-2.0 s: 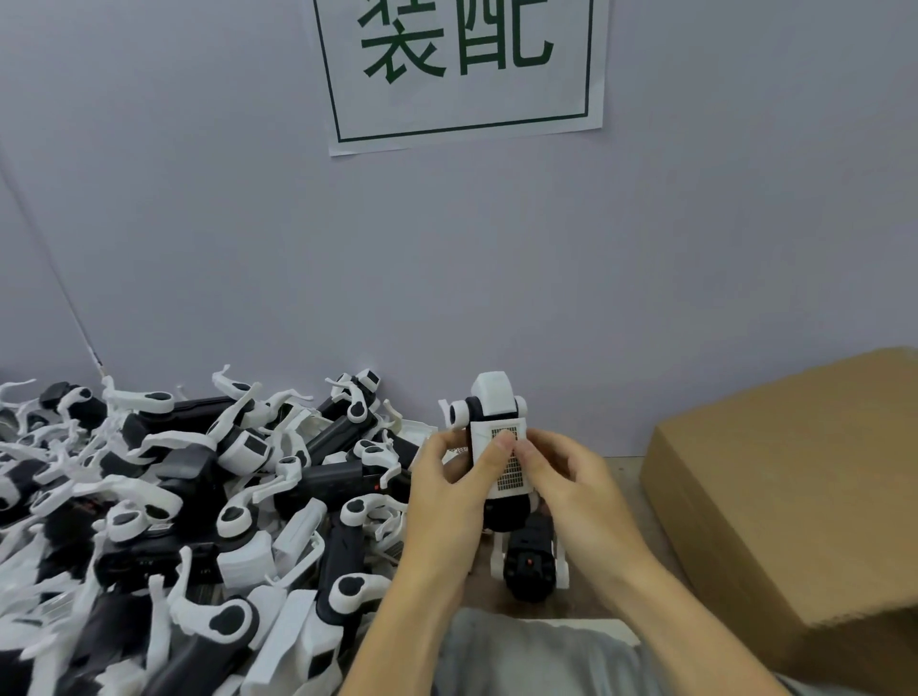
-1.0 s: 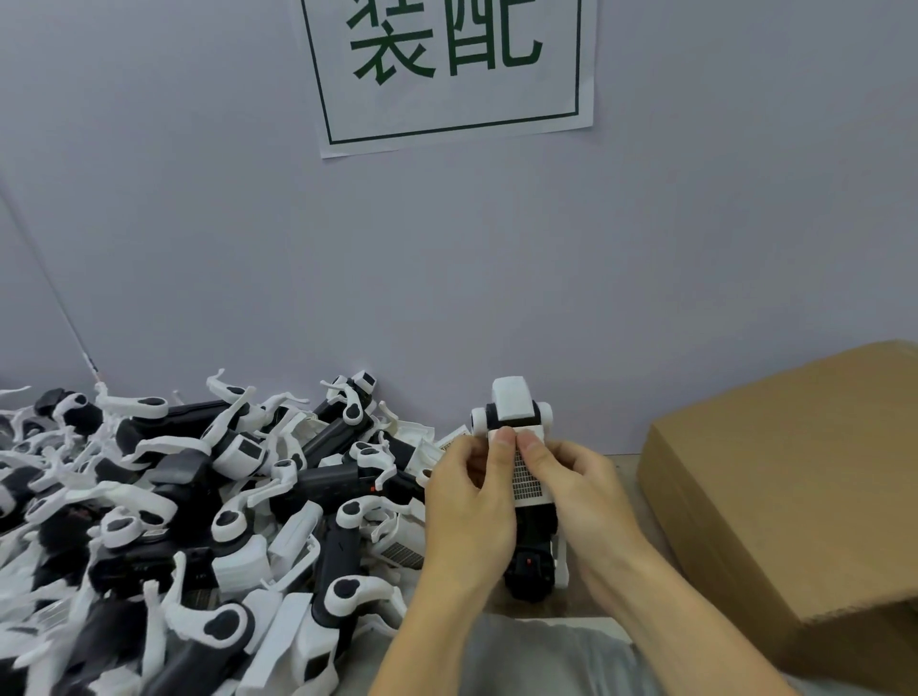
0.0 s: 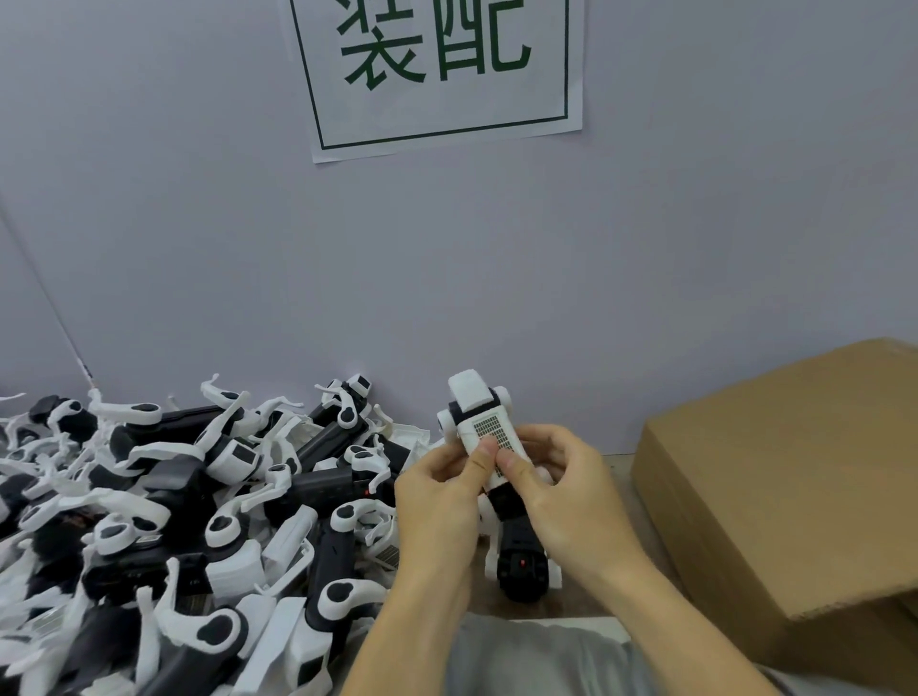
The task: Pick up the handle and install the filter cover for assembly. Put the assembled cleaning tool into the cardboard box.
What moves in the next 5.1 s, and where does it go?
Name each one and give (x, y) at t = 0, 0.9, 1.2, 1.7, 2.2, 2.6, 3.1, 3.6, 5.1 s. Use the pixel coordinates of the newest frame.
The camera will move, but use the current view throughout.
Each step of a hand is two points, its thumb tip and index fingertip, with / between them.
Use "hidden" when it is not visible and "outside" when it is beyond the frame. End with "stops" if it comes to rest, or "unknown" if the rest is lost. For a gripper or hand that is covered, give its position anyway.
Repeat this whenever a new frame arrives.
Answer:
black and white plastic body with grille cover: (491, 442) (523, 449) (512, 454) (483, 459) outside hidden hidden hidden hidden
black plastic body with white legs: (522, 560) (522, 560) (522, 560) (522, 560) (522, 560) (538, 524) (509, 489) (516, 472) (579, 497)
left hand: (498, 437)/(499, 435) (423, 409)/(450, 411) (436, 433)/(466, 415) (383, 411)/(403, 395) (437, 435)/(460, 426) (591, 547)/(562, 537) (474, 498)/(493, 478) (508, 471)/(528, 459) (570, 544)/(573, 489)
right hand: (496, 439)/(499, 428) (557, 442)/(529, 435) (536, 466)/(513, 432) (505, 498)/(513, 491) outside (596, 461)/(581, 465) (538, 480)/(520, 532) (498, 530)/(507, 456) (550, 463)/(572, 453)

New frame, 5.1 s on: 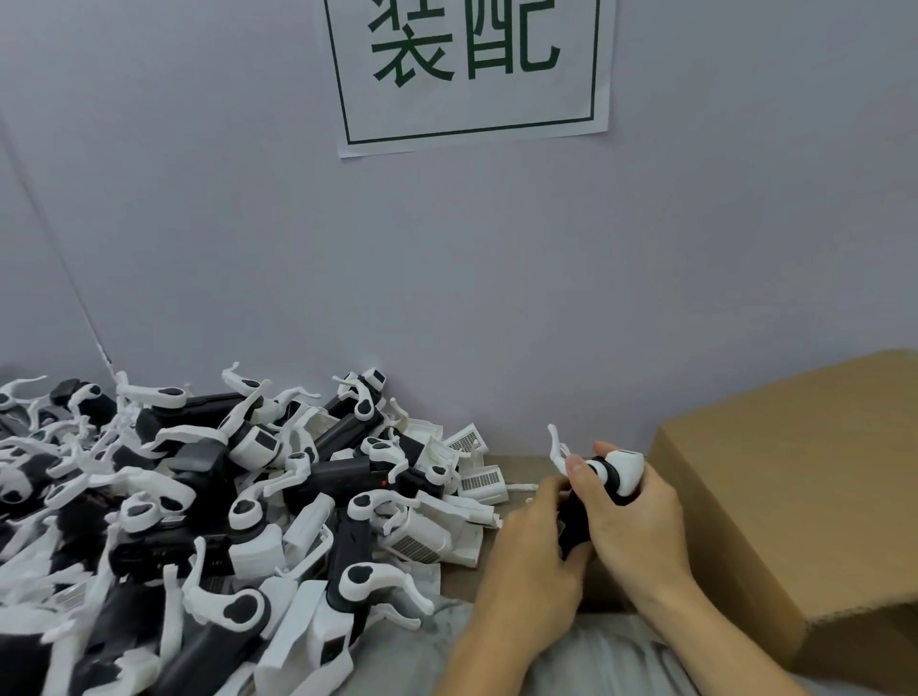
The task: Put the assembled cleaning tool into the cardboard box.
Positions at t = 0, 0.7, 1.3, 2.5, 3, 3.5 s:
black plastic body with white legs: (595, 495) (468, 466) (506, 473) (511, 476) (509, 479) (485, 416)
left hand: (584, 541)/(589, 487) (499, 454)/(477, 466) (508, 475)/(511, 462) (517, 472)/(509, 454) (510, 470)/(501, 454) (503, 406)/(490, 413)
right hand: (567, 460)/(587, 451) (556, 471)/(535, 492) (531, 502)/(510, 500) (536, 511)/(522, 498) (537, 525)/(511, 516) (536, 509)/(511, 514)

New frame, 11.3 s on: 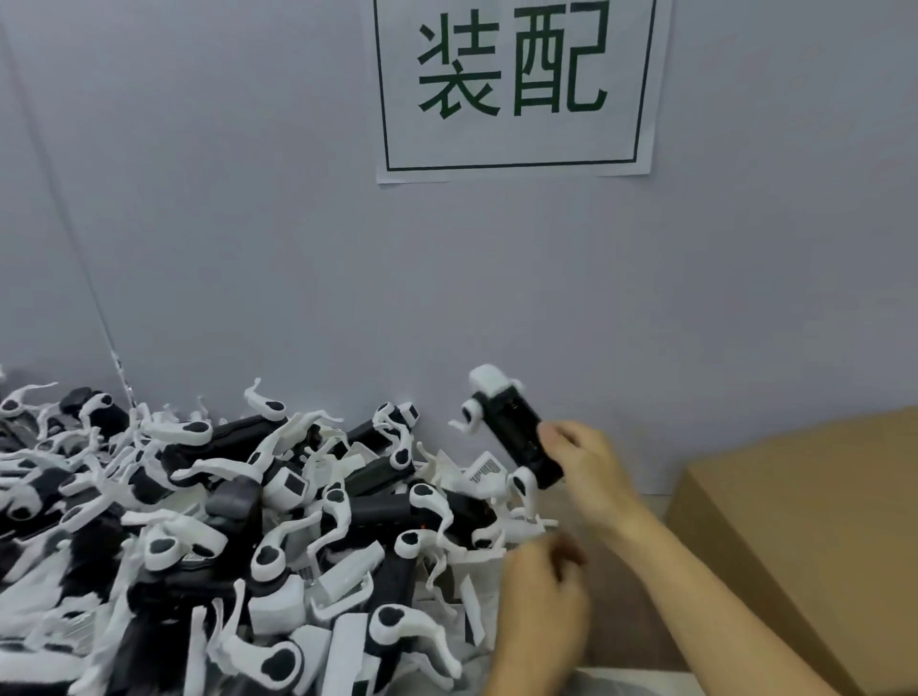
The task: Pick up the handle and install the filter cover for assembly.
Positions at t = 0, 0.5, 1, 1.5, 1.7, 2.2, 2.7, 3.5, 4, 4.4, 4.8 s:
black plastic body with white legs: hidden (523, 507) (529, 491) (571, 499) (501, 499) (517, 486) (522, 510) (518, 512) (516, 501) (495, 481) (511, 504)

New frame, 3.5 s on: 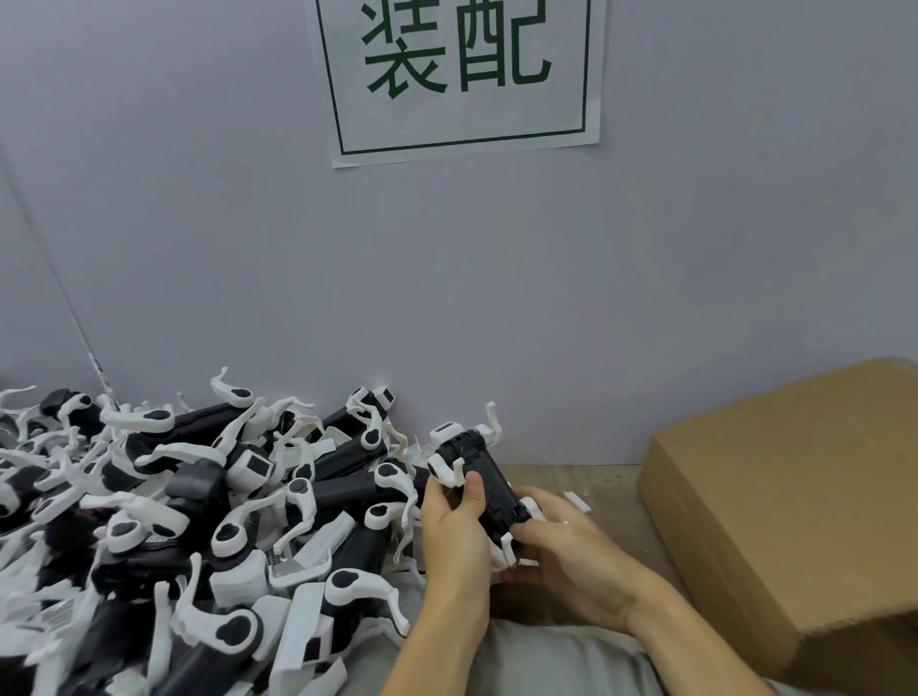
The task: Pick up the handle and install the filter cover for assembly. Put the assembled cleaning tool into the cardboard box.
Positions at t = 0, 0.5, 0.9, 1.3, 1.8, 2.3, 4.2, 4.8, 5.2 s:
black plastic body with white legs: (482, 482) (475, 470) (451, 451) (474, 475) (486, 472) (510, 474) hidden hidden hidden
white grille filter cover: hidden hidden hidden (566, 464) (501, 482) (516, 484) hidden hidden hidden
black plastic body with white legs: (346, 492) (346, 492) (346, 492) (346, 492) (346, 492) (346, 492) (512, 425) (478, 448) (493, 467)
left hand: (473, 476)/(480, 460) (474, 449)/(483, 456) (474, 401)/(474, 440) (489, 434)/(480, 449) (489, 443)/(494, 446) (503, 449)/(518, 454) (507, 513)/(531, 508) (482, 458)/(485, 444) (531, 481)/(511, 448)
right hand: (503, 534)/(479, 504) (503, 525)/(470, 506) (496, 584)/(505, 562) (583, 442)/(568, 439) (512, 450)/(498, 459) (520, 454)/(496, 462) (529, 414)/(554, 420) (474, 481)/(498, 422) (493, 439)/(478, 426)

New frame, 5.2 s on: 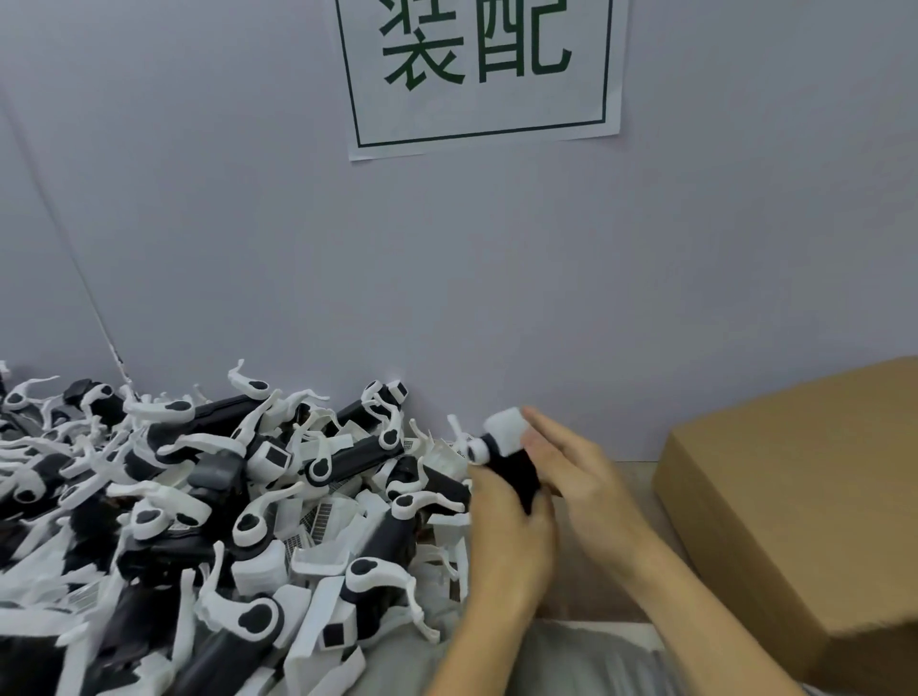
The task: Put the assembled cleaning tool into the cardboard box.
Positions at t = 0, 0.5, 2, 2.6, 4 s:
black plastic body with white legs: (509, 462) (471, 463) (492, 459) (474, 449) (493, 459)
white grille filter cover: hidden hidden hidden (486, 572) (538, 435)
left hand: (547, 476)/(527, 443) (455, 426)/(486, 435) (483, 431)/(500, 426) (501, 426)/(492, 441) (479, 424)/(503, 423)
right hand: (511, 434)/(494, 421) (516, 456)/(488, 502) (522, 471)/(488, 470) (505, 574)/(540, 594) (519, 441)/(540, 390)

